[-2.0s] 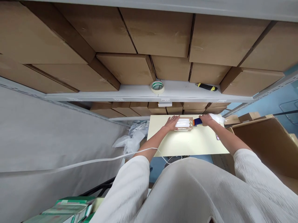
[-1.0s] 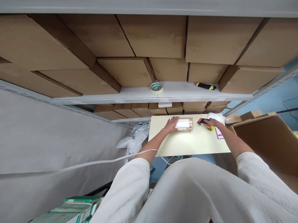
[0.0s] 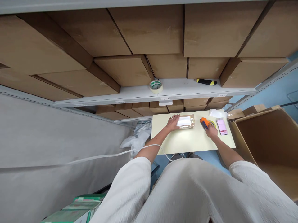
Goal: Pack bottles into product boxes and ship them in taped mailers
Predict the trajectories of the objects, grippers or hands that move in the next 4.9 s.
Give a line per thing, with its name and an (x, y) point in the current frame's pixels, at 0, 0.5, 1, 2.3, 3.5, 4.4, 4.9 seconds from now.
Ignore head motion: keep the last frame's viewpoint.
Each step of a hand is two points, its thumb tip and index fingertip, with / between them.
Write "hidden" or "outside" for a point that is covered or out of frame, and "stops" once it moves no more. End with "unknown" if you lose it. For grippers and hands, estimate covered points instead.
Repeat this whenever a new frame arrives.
orange and blue tape dispenser: (205, 124) (194, 93) (184, 86) stops
white shipping label: (217, 114) (217, 114) (217, 114) (217, 114) (224, 110) (220, 110) (220, 110)
left hand: (180, 129)/(180, 115) (180, 128)/(181, 115) (180, 128)/(181, 116) (202, 127)/(203, 119) (210, 123)/(209, 117) (214, 112)/(214, 108) (214, 113)/(214, 109)
right hand: (207, 129)/(207, 126) (198, 102)/(197, 96) (189, 92)/(188, 84) (210, 124)/(210, 120) (211, 111)/(212, 110) (216, 111)/(218, 111) (216, 111)/(217, 112)

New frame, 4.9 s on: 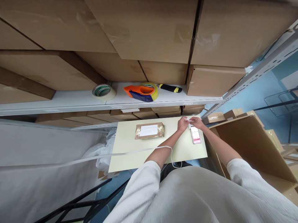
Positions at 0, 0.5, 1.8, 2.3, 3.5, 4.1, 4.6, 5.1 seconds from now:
white shipping label: (189, 121) (189, 120) (181, 121) (179, 121) (146, 135) stops
left hand: (187, 122)/(188, 118) (184, 122)/(185, 119) (173, 120)/(175, 120) (173, 120)/(176, 119) (140, 131)/(141, 132) (142, 135)/(140, 130) (140, 135)/(140, 132) (141, 136)/(143, 133)
right hand: (187, 122)/(190, 122) (192, 121)/(193, 120) (199, 126)/(196, 123) (197, 125)/(194, 123) (157, 133)/(157, 130) (158, 130)/(158, 125) stops

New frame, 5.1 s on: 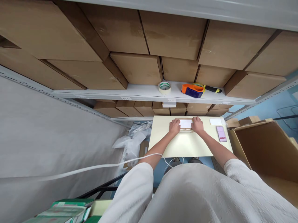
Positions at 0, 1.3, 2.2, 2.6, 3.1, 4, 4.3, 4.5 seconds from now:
small taped cardboard mailer box: (185, 126) (187, 131) (221, 147) (245, 151) (262, 147) (249, 145) (239, 143) (233, 143)
white shipping label: (185, 124) (188, 130) (222, 146) (246, 150) (265, 147) (252, 144) (242, 143) (234, 143)
left hand: (179, 126)/(180, 124) (181, 136)/(184, 123) (213, 150)/(221, 137) (236, 152)/(248, 141) (249, 143)/(259, 137) (244, 142)/(245, 140) (235, 141)/(236, 140) (229, 143)/(231, 141)
right hand: (193, 123)/(192, 120) (191, 139)/(192, 125) (223, 157)/(227, 143) (248, 162)/(254, 148) (263, 157)/(274, 151) (249, 150)/(255, 149) (239, 148)/(243, 147) (231, 147)/(235, 147)

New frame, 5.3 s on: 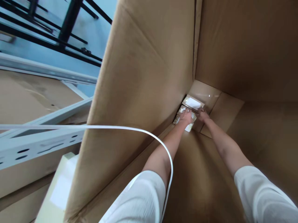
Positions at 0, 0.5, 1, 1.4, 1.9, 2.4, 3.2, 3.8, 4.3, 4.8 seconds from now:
left hand: (190, 117)/(191, 111) (211, 128)/(213, 117) outside/(227, 196) unknown
right hand: (197, 115)/(197, 109) (216, 122)/(216, 114) (241, 181)/(230, 157) unknown

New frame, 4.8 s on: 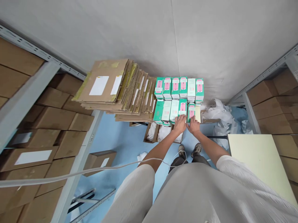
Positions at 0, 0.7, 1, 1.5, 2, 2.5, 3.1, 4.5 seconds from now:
green and pink product box: (191, 113) (193, 114) (194, 116) (220, 129) (258, 161) (253, 159) (250, 159) (266, 156)
left hand: (184, 123)/(187, 116) (182, 125)/(187, 119) (185, 126)/(190, 120) (209, 134)/(216, 130) (246, 159)/(251, 157) (250, 156)/(254, 155) (256, 153)/(261, 151) (273, 152)/(280, 152)
right hand: (187, 123)/(191, 117) (190, 123)/(194, 119) (195, 126)/(198, 122) (219, 141)/(224, 139) (254, 172)/(262, 174) (250, 165)/(256, 169) (254, 154)/(266, 158) (275, 158)/(284, 160)

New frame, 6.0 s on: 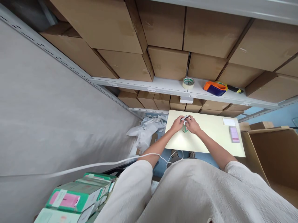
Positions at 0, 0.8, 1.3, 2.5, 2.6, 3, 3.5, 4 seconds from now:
left hand: (183, 120)/(185, 118) (184, 122)/(186, 118) (185, 121)/(187, 118) (185, 122)/(188, 122) (184, 123)/(187, 122) (182, 123)/(185, 124) (188, 121)/(187, 123) (186, 121)/(186, 119)
right hand: (186, 122)/(184, 120) (188, 124)/(189, 120) (188, 122)/(188, 119) (191, 121)/(190, 121) (191, 121)/(189, 121) (190, 123)/(187, 120) (191, 120)/(191, 118) (189, 121)/(191, 118)

